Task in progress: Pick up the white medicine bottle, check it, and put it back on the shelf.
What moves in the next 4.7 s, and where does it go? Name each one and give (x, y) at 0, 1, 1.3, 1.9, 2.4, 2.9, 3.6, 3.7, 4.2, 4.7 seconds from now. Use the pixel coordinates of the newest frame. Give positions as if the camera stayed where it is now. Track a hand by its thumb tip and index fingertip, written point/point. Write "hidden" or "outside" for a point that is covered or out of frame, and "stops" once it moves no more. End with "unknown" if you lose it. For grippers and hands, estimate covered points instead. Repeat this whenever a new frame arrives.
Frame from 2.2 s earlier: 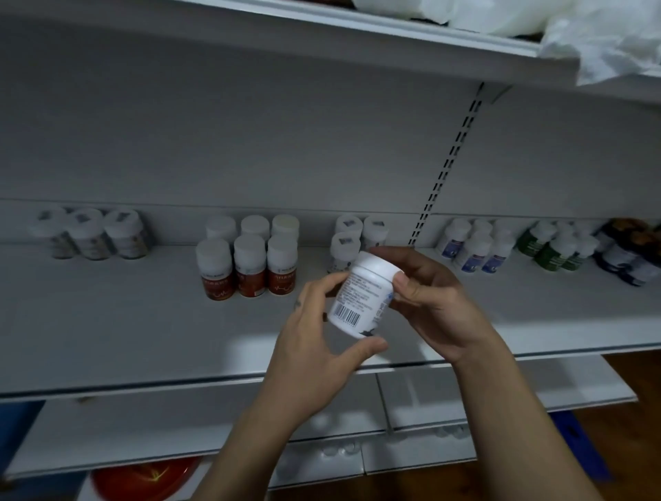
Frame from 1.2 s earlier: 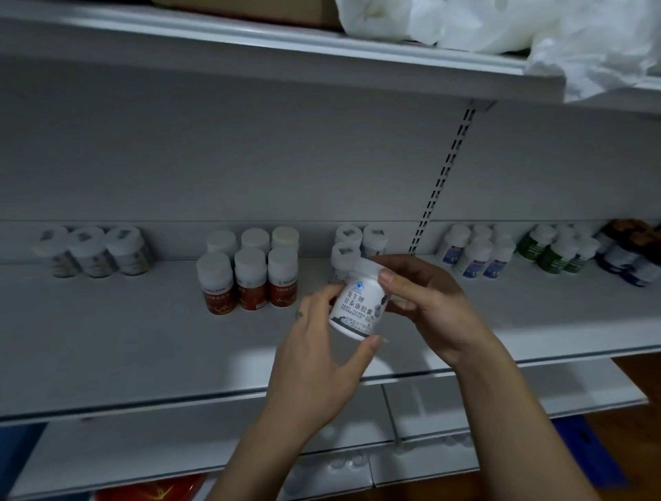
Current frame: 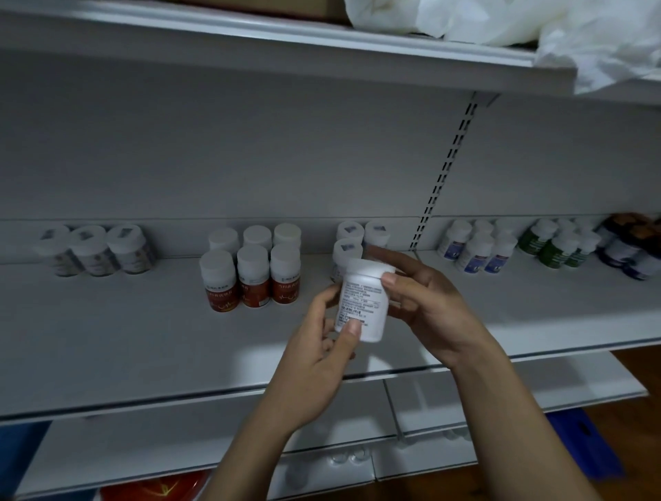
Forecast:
white medicine bottle: (364, 300) (353, 302) (352, 312) (357, 320) (388, 274) (378, 258) stops
white medicine bottle: (346, 255) (346, 255) (346, 255) (346, 255) (346, 255) (346, 255) (352, 265) (359, 278) (407, 327) (483, 345)
left hand: (362, 324)/(353, 286) (364, 330)/(344, 288) (378, 362)/(350, 292) (371, 349)/(349, 299) (375, 316)/(348, 286) (346, 315)/(327, 282) (345, 311)/(326, 271) (348, 316)/(321, 270) (415, 362)/(395, 309) (497, 381)/(463, 329)
right hand: (378, 279)/(365, 251) (359, 315)/(353, 262) (348, 345)/(352, 287) (376, 297)/(372, 288) (384, 272)/(394, 256) (374, 268)/(385, 244) (344, 275)/(361, 257) (349, 286)/(370, 270) (395, 356)/(425, 293) (471, 382)/(489, 310)

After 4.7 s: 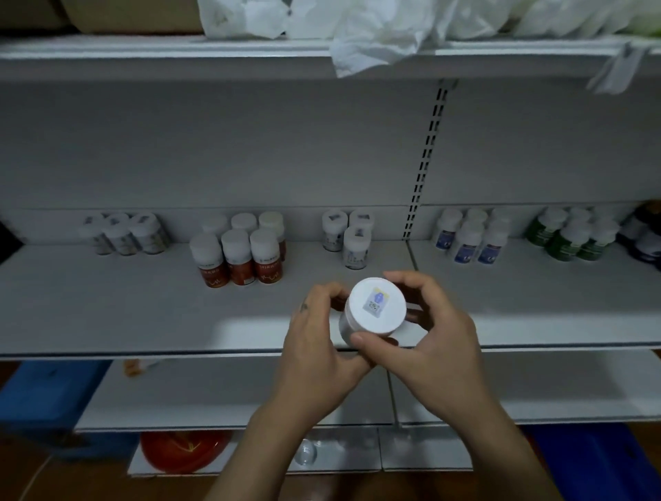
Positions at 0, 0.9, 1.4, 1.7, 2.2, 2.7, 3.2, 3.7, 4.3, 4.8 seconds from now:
white medicine bottle: (372, 311) (404, 320) (372, 307) (365, 311) (388, 315) (411, 313) (401, 312) (392, 318) (337, 284) (328, 246)
left hand: (394, 347)/(359, 296) (404, 360)/(395, 310) (384, 344)/(368, 296) (385, 350)/(362, 296) (411, 353)/(384, 298) (442, 348)/(406, 295) (411, 350)/(389, 310) (420, 343)/(392, 307) (333, 316)/(313, 282) (312, 287)/(302, 265)
right hand: (350, 340)/(379, 280) (423, 287)/(417, 299) (394, 287)/(388, 276) (381, 291)/(379, 283) (415, 313)/(413, 271) (437, 317)/(415, 280) (390, 332)/(412, 279) (397, 307)/(399, 287) (332, 281)/(337, 262) (323, 245)/(330, 237)

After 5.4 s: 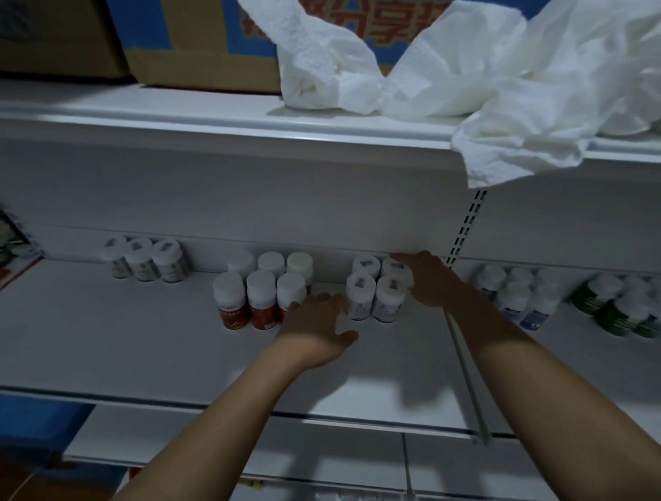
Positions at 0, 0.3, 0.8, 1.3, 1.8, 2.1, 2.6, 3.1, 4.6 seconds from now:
white medicine bottle: (396, 270) (392, 270) (424, 293) (454, 362) (436, 408) (437, 412) (450, 422) (453, 433) (428, 408)
left hand: (358, 328)/(348, 302) (371, 332)/(358, 299) (404, 339)/(386, 304) (475, 396)/(459, 335) (447, 451)/(435, 399) (444, 457)/(435, 406) (490, 482)/(459, 408) (472, 466)/(440, 428) (450, 473)/(424, 397)
right hand: (410, 285)/(395, 252) (396, 276)/(382, 252) (431, 307)/(433, 277) (452, 387)/(474, 329) (444, 461)/(465, 381) (447, 465)/(459, 380) (489, 410)/(477, 392) (495, 425)/(472, 386) (476, 398)/(449, 379)

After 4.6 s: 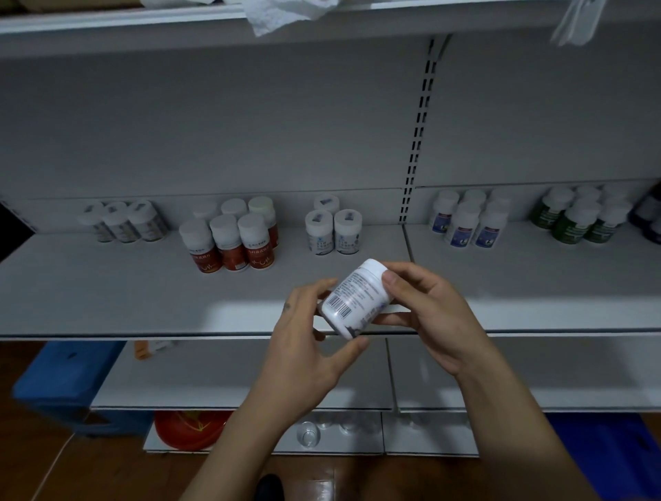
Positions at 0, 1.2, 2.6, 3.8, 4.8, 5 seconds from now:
white medicine bottle: (356, 299) (358, 297) (388, 218) hidden hidden (352, 205)
white medicine bottle: (326, 205) (326, 205) (326, 205) (321, 202) (308, 204) (319, 240)
left hand: (368, 341)/(342, 283) (353, 300)/(352, 297) (337, 276)/(324, 245) (302, 248)/(295, 227) (289, 245)/(278, 217) (318, 269)/(305, 228)
right hand: (386, 278)/(370, 270) (382, 282)/(369, 262) (382, 221)/(390, 200) (321, 190)/(336, 189) (318, 189)/(325, 181) (342, 227)/(336, 215)

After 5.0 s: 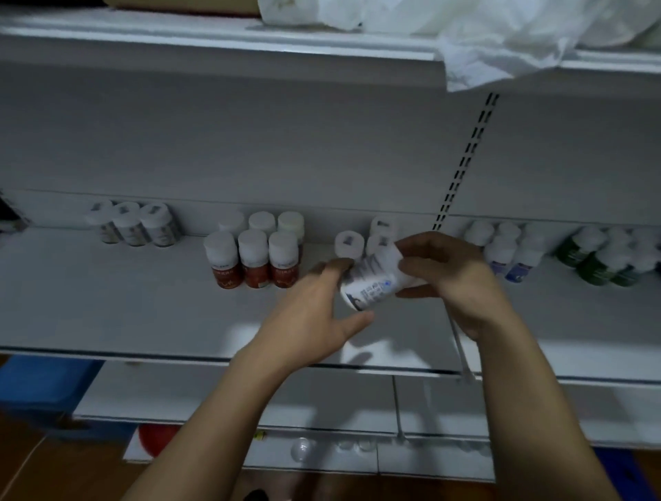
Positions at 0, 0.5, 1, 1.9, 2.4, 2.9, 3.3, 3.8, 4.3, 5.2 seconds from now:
white medicine bottle: (374, 277) (428, 362) (450, 362) (440, 361) (434, 349) (439, 349) (435, 346) (433, 349) (440, 338) (446, 351)
left hand: (374, 310)/(358, 261) (443, 414)/(412, 355) (466, 395)/(444, 356) (453, 412)/(431, 334) (435, 379)/(424, 332) (466, 401)/(430, 327) (432, 366)/(418, 334) (430, 349)/(413, 342) (438, 362)/(426, 335) (480, 393)/(450, 329)
right hand: (399, 264)/(395, 252) (468, 355)/(443, 320) (489, 357)/(462, 315) (463, 342)/(454, 319) (472, 337)/(446, 306) (465, 329)/(454, 310) (477, 328)/(441, 313) (470, 340)/(450, 309) (480, 327)/(450, 309) (468, 337)/(460, 315)

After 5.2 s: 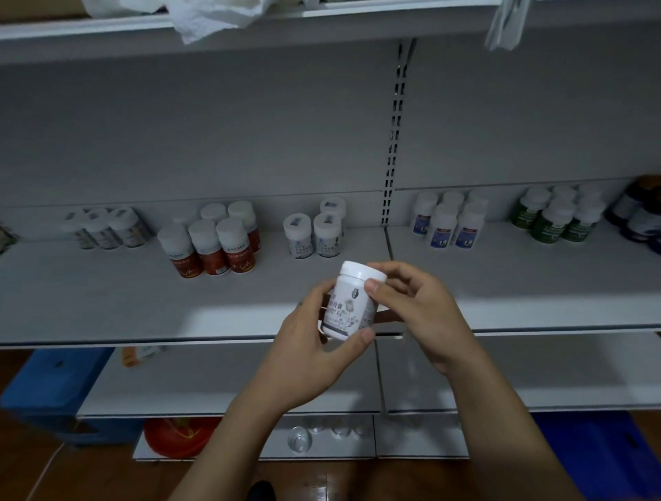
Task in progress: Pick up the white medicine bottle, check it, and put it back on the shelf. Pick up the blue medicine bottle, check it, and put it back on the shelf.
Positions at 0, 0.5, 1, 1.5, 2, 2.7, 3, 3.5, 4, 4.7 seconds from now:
white medicine bottle: (352, 302) (326, 306) (300, 250) (298, 197) (303, 208) (309, 208) stops
blue-labelled medicine bottle: (469, 226) (469, 226) (469, 226) (469, 226) (469, 226) (469, 226) (469, 226) (468, 226) (505, 272) (523, 275)
left hand: (372, 332)/(351, 280) (349, 334)/(322, 293) (309, 285)/(274, 257) (283, 250)/(272, 238) (278, 245)/(274, 239) (353, 246)/(349, 233) (401, 242)/(391, 227) (443, 254)/(423, 238) (518, 290)/(481, 257) (548, 318)/(532, 260)
right hand: (366, 285)/(362, 268) (341, 314)/(342, 283) (299, 242)/(309, 228) (291, 190)/(298, 181) (302, 203)/(302, 205) (390, 266)/(396, 249) (458, 233)/(472, 227) (468, 211)/(488, 204) (528, 250)/(531, 241) (559, 261)/(543, 237)

